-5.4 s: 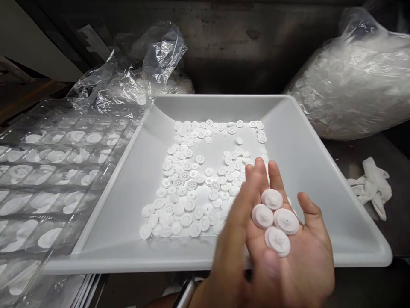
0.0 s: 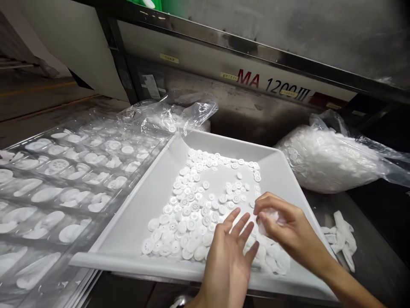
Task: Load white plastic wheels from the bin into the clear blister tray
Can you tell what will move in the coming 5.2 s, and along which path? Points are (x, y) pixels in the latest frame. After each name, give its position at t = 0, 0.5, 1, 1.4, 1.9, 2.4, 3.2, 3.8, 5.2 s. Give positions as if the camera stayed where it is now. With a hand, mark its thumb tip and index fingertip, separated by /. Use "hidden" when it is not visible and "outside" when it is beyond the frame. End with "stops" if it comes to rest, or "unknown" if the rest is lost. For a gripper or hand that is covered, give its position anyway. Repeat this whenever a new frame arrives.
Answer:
handful of white plastic wheels: (268, 220) (234, 225) (249, 228) (249, 227) (248, 228) (250, 230) (247, 226) (245, 224) (243, 225)
left hand: (231, 219)/(238, 206) (228, 207)/(231, 193) (245, 213)/(246, 196) (248, 214)/(253, 197) (243, 213)/(246, 199) (242, 213)/(248, 198) (240, 210)/(252, 195) (239, 210)/(250, 192) (239, 212)/(246, 196)
right hand: (249, 218)/(245, 221) (240, 236)/(231, 204) (250, 224)/(245, 212) (253, 219)/(248, 207) (259, 219)/(252, 208) (264, 210)/(256, 198) (266, 211)/(262, 200) (263, 228)/(263, 222) (262, 206)/(258, 196)

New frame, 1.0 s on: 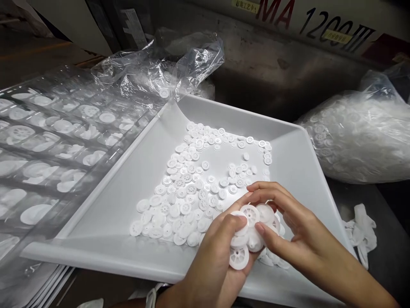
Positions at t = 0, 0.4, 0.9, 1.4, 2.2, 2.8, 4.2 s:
handful of white plastic wheels: (251, 233) (252, 231) (250, 230) (252, 233) (249, 229) (247, 225) (244, 224)
left hand: (248, 212)/(252, 187) (252, 214)/(261, 189) (245, 212)/(251, 190) (244, 211)/(254, 189) (242, 208)/(260, 187) (240, 208)/(258, 185) (240, 210)/(252, 186)
right hand: (254, 226)/(248, 211) (259, 218)/(253, 202) (267, 220)/(258, 203) (274, 207)/(266, 192) (278, 211)/(274, 194) (271, 231)/(271, 224) (273, 203)/(268, 188)

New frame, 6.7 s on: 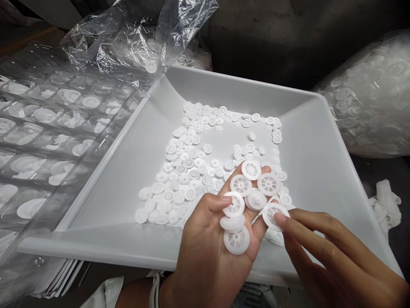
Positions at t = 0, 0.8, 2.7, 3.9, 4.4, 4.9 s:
handful of white plastic wheels: (252, 204) (253, 206) (258, 209) stops
left hand: (235, 192)/(246, 160) (247, 221)/(258, 162) (247, 209)/(257, 167) (245, 200)/(262, 167) stops
right hand: (291, 246)/(276, 225) (299, 260)/(277, 236) (284, 294)/(270, 259) unknown

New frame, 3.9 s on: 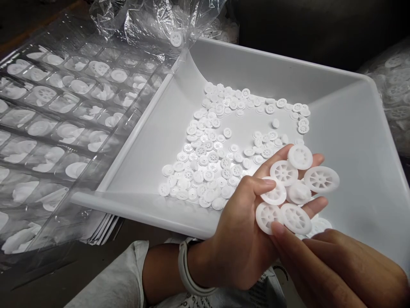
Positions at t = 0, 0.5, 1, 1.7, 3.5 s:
left hand: (281, 177)/(298, 148) (279, 179)/(295, 148) (279, 178)/(295, 149) (272, 171)/(302, 148) (271, 174)/(299, 151)

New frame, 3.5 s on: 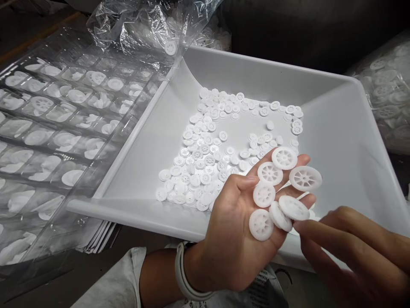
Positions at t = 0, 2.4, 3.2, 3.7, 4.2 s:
handful of white plastic wheels: (282, 192) (263, 186) (356, 165) (323, 158) (323, 158)
left hand: (262, 176)/(290, 152) (251, 171)/(250, 149) unknown

